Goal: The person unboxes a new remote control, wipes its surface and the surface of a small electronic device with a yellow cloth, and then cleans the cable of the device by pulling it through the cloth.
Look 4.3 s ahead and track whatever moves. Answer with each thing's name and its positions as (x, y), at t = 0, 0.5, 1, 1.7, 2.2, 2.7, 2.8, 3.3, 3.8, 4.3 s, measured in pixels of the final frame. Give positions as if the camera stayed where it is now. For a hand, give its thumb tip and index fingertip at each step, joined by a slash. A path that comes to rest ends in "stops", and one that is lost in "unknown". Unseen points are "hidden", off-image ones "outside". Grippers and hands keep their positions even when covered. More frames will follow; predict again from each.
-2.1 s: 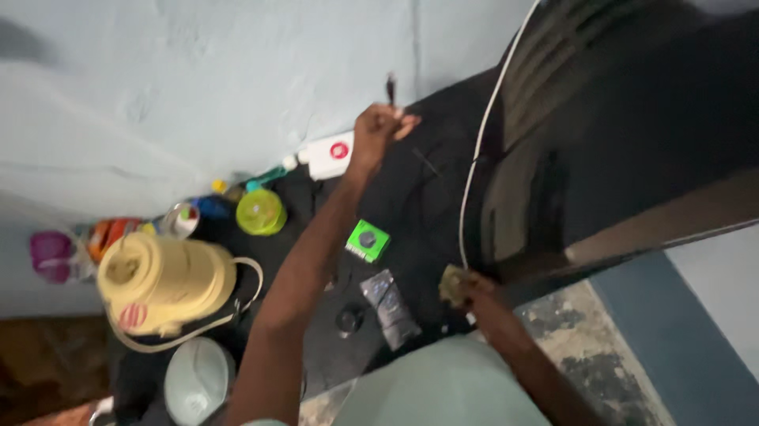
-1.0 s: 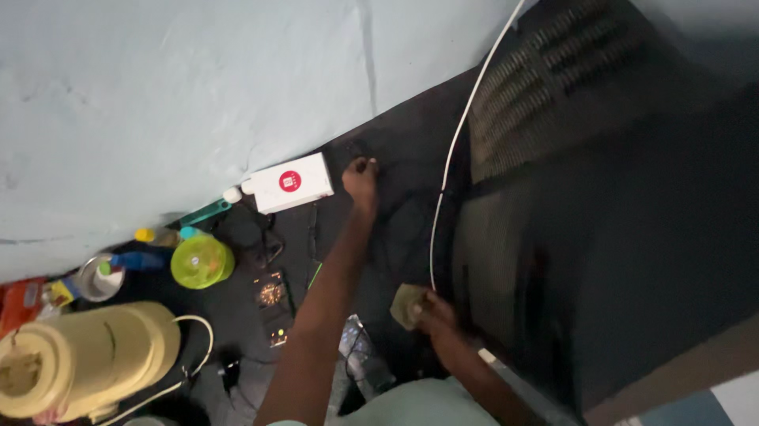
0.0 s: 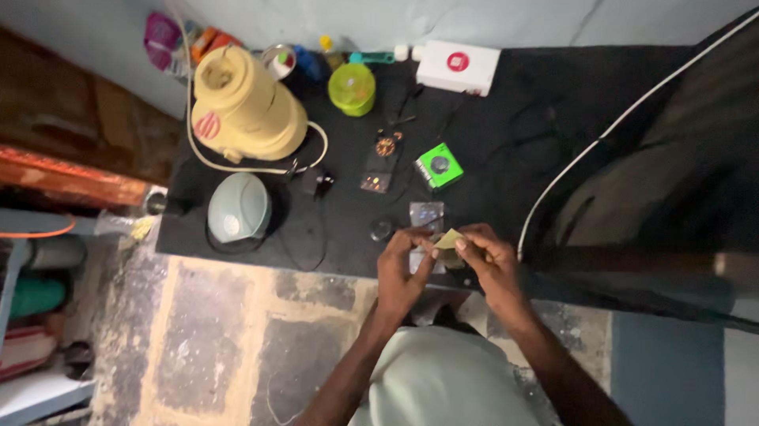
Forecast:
yellow cloth: (447, 241) (381, 291) (331, 319) (287, 285) (281, 286) (263, 264) (251, 264) (191, 257) (178, 247) (180, 243)
left hand: (433, 249)/(427, 243) (349, 293)/(348, 286) (279, 321)/(279, 318) (239, 303)/(274, 280) (192, 293)/(236, 267) (209, 264)/(231, 271) (195, 263)/(212, 269) (137, 268)/(133, 260) (125, 260)/(119, 242) (136, 258)/(130, 239)
right hand: (460, 244)/(452, 237) (380, 284)/(384, 280) (310, 330)/(314, 321) (216, 359)/(239, 307) (276, 277)/(270, 271) (227, 267)/(232, 262) (216, 264)/(222, 263) (166, 264)/(163, 254) (160, 257)/(149, 241) (158, 256)/(148, 234)

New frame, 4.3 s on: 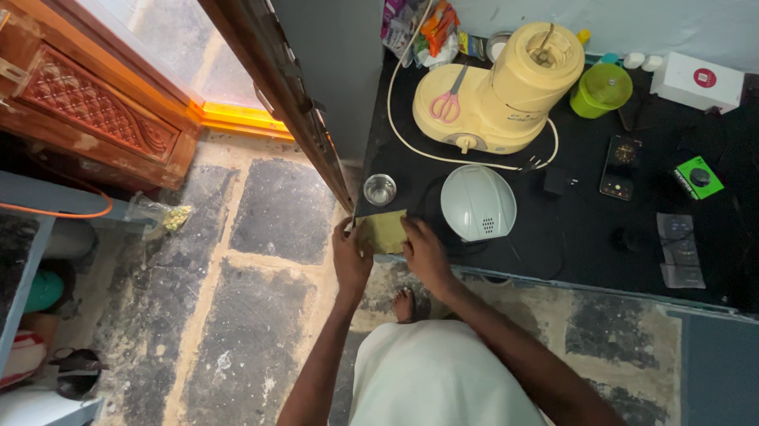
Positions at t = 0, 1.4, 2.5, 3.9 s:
left hand: (365, 244)/(364, 221) (430, 267)/(428, 271) (652, 298)/(645, 301) (726, 188)/(712, 138)
right hand: (403, 243)/(403, 217) (502, 271)/(504, 274) (729, 330)/(722, 328) (746, 253)/(742, 253)

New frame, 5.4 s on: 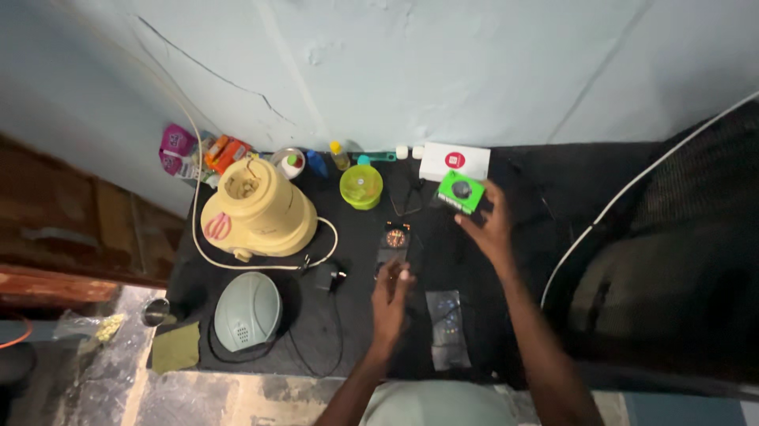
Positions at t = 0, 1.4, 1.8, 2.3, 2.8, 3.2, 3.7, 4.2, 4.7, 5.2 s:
small green box: (460, 192) (452, 140) stops
short black cable: hidden (455, 212) (454, 230) (442, 228) (341, 177) (351, 168) (362, 166) (360, 163) (360, 164) (352, 155)
left hand: (404, 272)/(400, 258) (391, 276)/(394, 266) (391, 283)/(395, 274) (359, 306)/(364, 297) (304, 301)/(312, 293) (294, 299)/(304, 291) (306, 299)/(317, 292) (306, 301)/(316, 294) (307, 303)/(317, 297) (337, 306)/(345, 301)
right hand: (457, 219)/(483, 184) (481, 169)/(500, 146) (449, 232)/(458, 223) (439, 232)/(440, 228) (346, 202)/(341, 200) (349, 193)/(346, 187) (349, 199)/(349, 191) (334, 188)/(337, 184) (331, 192)/(337, 186) (397, 247)/(405, 235)

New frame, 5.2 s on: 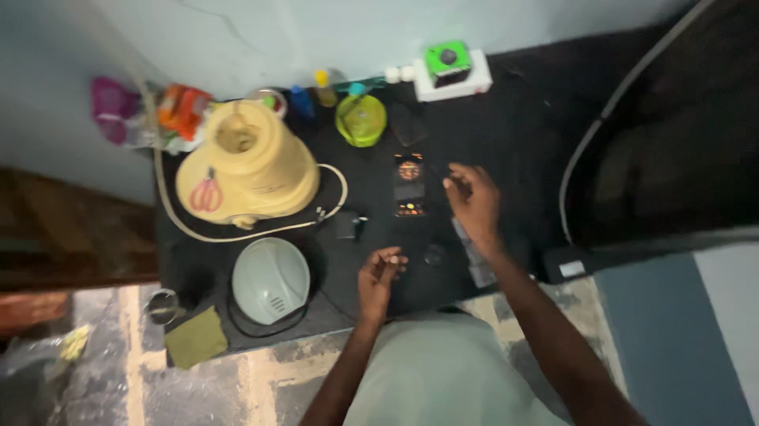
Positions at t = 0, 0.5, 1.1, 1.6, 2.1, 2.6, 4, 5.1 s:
small round black device with thin cable: (434, 253) (434, 253) (455, 255) (459, 269) (451, 272) (442, 254) (449, 115) (443, 120)
left hand: (394, 258)/(398, 252) (444, 276)/(435, 253) (472, 267)/(458, 240) (494, 274)/(468, 257) (490, 278)/(461, 260) (481, 260)/(451, 240) (475, 110)/(453, 89) (471, 188)/(466, 184)
right hand: (447, 182)/(453, 167) (531, 257)/(540, 247) (535, 276)/(542, 274) (532, 267)/(532, 232) (519, 261)/(518, 244) (539, 245)/(541, 240) (488, 51)/(493, 46) (525, 86)/(536, 71)

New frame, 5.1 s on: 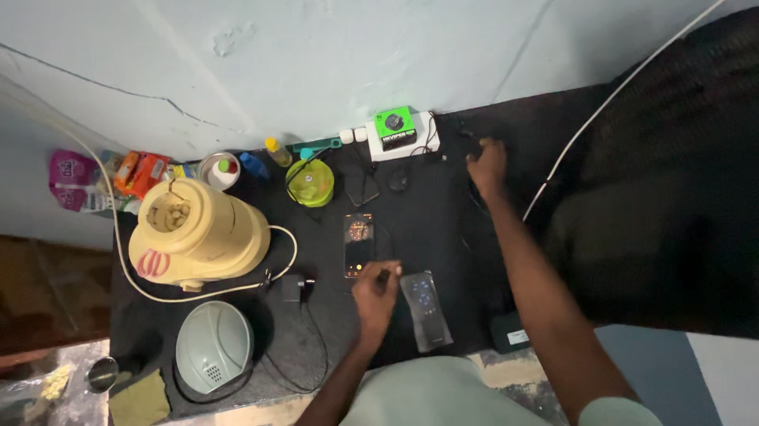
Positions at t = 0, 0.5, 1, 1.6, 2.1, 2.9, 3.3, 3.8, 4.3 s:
black power cord with two-pin plug: (467, 134) (470, 154) (468, 161) (480, 210) (503, 256) (525, 255) (542, 244) (519, 220) (445, 225)
pale grey dome-shaped device with black cord: (213, 347) (213, 347) (213, 347) (213, 347) (213, 347) (213, 347) (213, 347) (213, 347) (236, 326)
left hand: (398, 269)/(394, 265) (379, 310)/(377, 304) (390, 317)/(389, 312) (387, 322)/(386, 317) (452, 194)/(452, 182) (460, 160)/(460, 152) (413, 203)/(420, 200) (385, 263)/(387, 240) (226, 373)/(186, 375)
right hand: (471, 158)/(482, 144) (482, 167)/(486, 159) (489, 187)/(491, 183) (487, 240)/(487, 228) (503, 276)/(501, 269) (510, 275)/(507, 271) (517, 270)/(512, 263) (511, 255)/(507, 242) (462, 252)/(462, 252)

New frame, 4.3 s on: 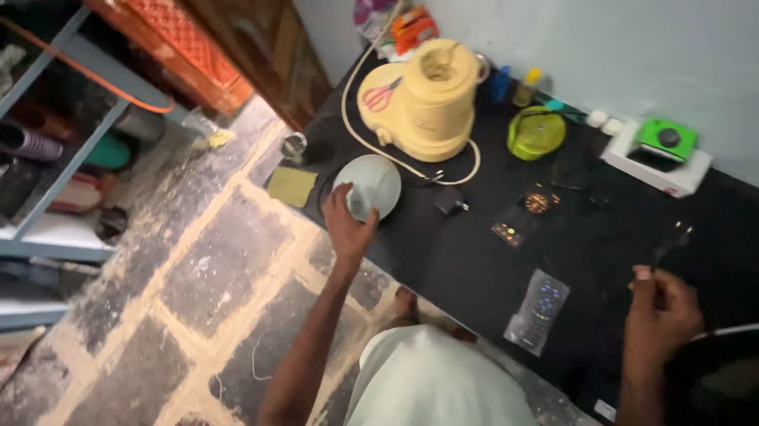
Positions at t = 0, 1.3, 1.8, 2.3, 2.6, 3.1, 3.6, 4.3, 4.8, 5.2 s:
black power cord with two-pin plug: (674, 239) hidden hidden hidden hidden hidden hidden (704, 251) (674, 248) (681, 220)
pale grey dome-shaped device with black cord: (369, 187) (368, 206) (364, 214) (376, 233) (443, 261) (642, 313) (584, 313) (504, 288) (458, 282) (444, 272)
black power adapter with thin cable: (448, 202) (448, 202) (448, 202) (448, 202) (443, 202) (434, 200) (425, 199) (421, 194) stops
left hand: (371, 209)/(349, 187) (352, 172)/(335, 178) (354, 175)/(334, 171) (331, 186)/(349, 192) (374, 201)/(375, 209) (473, 190)/(471, 196) (427, 218)/(424, 226) (530, 284)/(545, 259) (472, 259)/(480, 245) (442, 259)/(449, 233)
right hand: (645, 276)/(641, 277) (358, 213)/(375, 218) (343, 209)/(367, 217) (375, 231)/(405, 217) (485, 276)/(463, 265) (714, 376)/(694, 332) (632, 332)/(671, 310) (555, 285)/(560, 252) (647, 259)/(683, 258) (668, 240)/(680, 233)

